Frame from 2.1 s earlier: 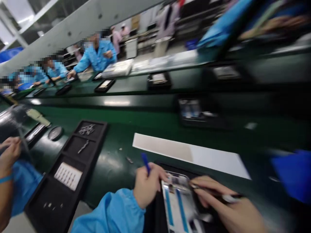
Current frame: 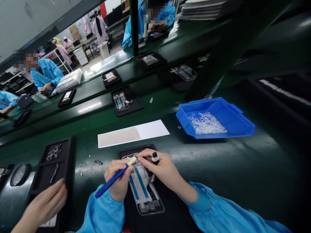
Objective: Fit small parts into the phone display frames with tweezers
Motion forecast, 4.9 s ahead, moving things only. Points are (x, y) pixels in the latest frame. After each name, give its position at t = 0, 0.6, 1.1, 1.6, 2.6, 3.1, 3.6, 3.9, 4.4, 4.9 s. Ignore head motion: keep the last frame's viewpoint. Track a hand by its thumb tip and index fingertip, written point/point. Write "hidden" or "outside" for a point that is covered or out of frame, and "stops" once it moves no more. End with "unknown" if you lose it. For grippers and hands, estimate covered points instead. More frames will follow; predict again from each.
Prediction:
blue pen-like tool with cream tip: (116, 177) (126, 185) (118, 169) (117, 155) (117, 169) (117, 165) (116, 162) (107, 163) (141, 180) (135, 173)
black tweezers with white tape: (155, 161) (154, 161) (153, 162) (158, 154) (158, 153) (157, 151) (159, 152) (160, 149) (152, 154) (151, 156)
left hand: (125, 168)/(118, 170) (136, 172)/(132, 173) (130, 165)/(123, 165) (122, 154)/(119, 154) (130, 163)/(120, 166) unknown
right hand: (139, 157)/(137, 159) (139, 158)/(139, 161) (138, 160)/(140, 163) (147, 151)/(146, 155) (141, 157)/(139, 160) (147, 165)/(142, 160) (144, 163)/(145, 159) (145, 154)/(143, 157) (139, 158)/(138, 163) (137, 161)/(137, 165)

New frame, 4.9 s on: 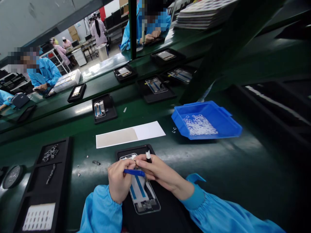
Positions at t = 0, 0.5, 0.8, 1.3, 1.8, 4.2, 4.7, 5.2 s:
blue pen-like tool with cream tip: (133, 172) (122, 161) (127, 162) (122, 158) (115, 154) outside outside outside
left hand: (130, 163)/(135, 166) (131, 162)/(132, 166) (131, 162)/(132, 166) (132, 160)/(132, 165) (125, 155)/(126, 161) outside outside outside

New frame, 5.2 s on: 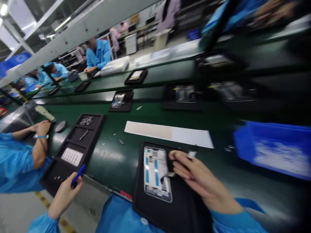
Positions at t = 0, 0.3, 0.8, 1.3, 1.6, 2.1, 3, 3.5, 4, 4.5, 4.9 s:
blue pen-like tool with cream tip: (78, 176) (82, 173) (67, 177) (143, 155) (146, 154) (144, 138) (144, 136) (147, 137) (153, 143) (159, 147) (156, 141)
black tweezers with white tape: hidden (197, 154) (199, 155) (196, 156) (196, 155) (198, 156) (199, 150) (227, 149) (188, 155) (180, 157) (179, 157)
left hand: (85, 179)/(80, 184) (88, 179)/(83, 178) (75, 166)/(82, 177) (159, 155)/(157, 156) (160, 154)/(160, 154) (156, 141)/(150, 141) (152, 140)/(149, 138) (156, 143)/(153, 140) (160, 145)/(161, 143) (165, 147)/(168, 146) (162, 145)/(163, 143)

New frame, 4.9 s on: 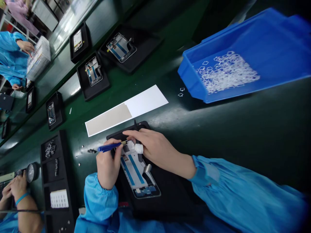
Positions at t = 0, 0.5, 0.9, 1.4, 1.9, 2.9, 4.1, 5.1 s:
blue pen-like tool with cream tip: (112, 146) (122, 156) (110, 152) (130, 158) (75, 160) (56, 127) (85, 93) (86, 99)
black tweezers with white tape: (139, 149) (139, 149) (139, 149) (139, 150) (138, 151) (138, 156) (158, 111) (138, 95)
black tray with phone display frame: (54, 111) (54, 111) (54, 111) (54, 111) (54, 111) (43, 124) (64, 94) (59, 96)
left hand: (119, 145)/(119, 142) (124, 150)/(126, 147) (119, 147)/(118, 146) (124, 150)/(129, 147) (85, 155)/(82, 155) (58, 130)/(55, 129) (84, 101)/(83, 96) (81, 103)/(79, 100)
right hand: (136, 138)/(123, 132) (136, 139)/(123, 133) (137, 139)/(123, 132) (138, 139)/(123, 133) (141, 142)/(122, 138) (144, 147)/(123, 145) (147, 108)/(149, 107) (124, 96)/(132, 100)

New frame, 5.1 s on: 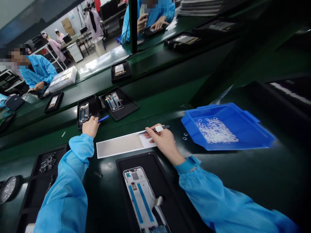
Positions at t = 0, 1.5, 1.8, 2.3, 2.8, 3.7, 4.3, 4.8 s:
blue pen-like tool with cream tip: (103, 119) (130, 153) (134, 159) (135, 159) (138, 161) (138, 160) (97, 201) (85, 214)
black tweezers with white tape: (155, 129) (159, 162) (156, 163) (156, 163) (156, 163) (156, 167) (177, 178) (216, 203)
black tray with phone display frame: (145, 201) (145, 201) (145, 201) (145, 201) (145, 201) (145, 201) (145, 202) (150, 188)
black tray with phone display frame: (87, 112) (84, 122) stops
left hand: (98, 122)/(97, 118) (132, 158)/(130, 162) (135, 164)/(132, 170) (134, 165)/(134, 168) (133, 167)/(133, 169) (133, 166)/(132, 169) (115, 207)/(117, 206) (105, 219)/(102, 232)
right hand: (144, 127)/(148, 132) (144, 161)/(149, 165) (142, 161)/(147, 169) (142, 161)/(146, 169) (143, 162)/(148, 168) (143, 165)/(148, 172) (166, 183)/(165, 172) (193, 199)/(195, 193)

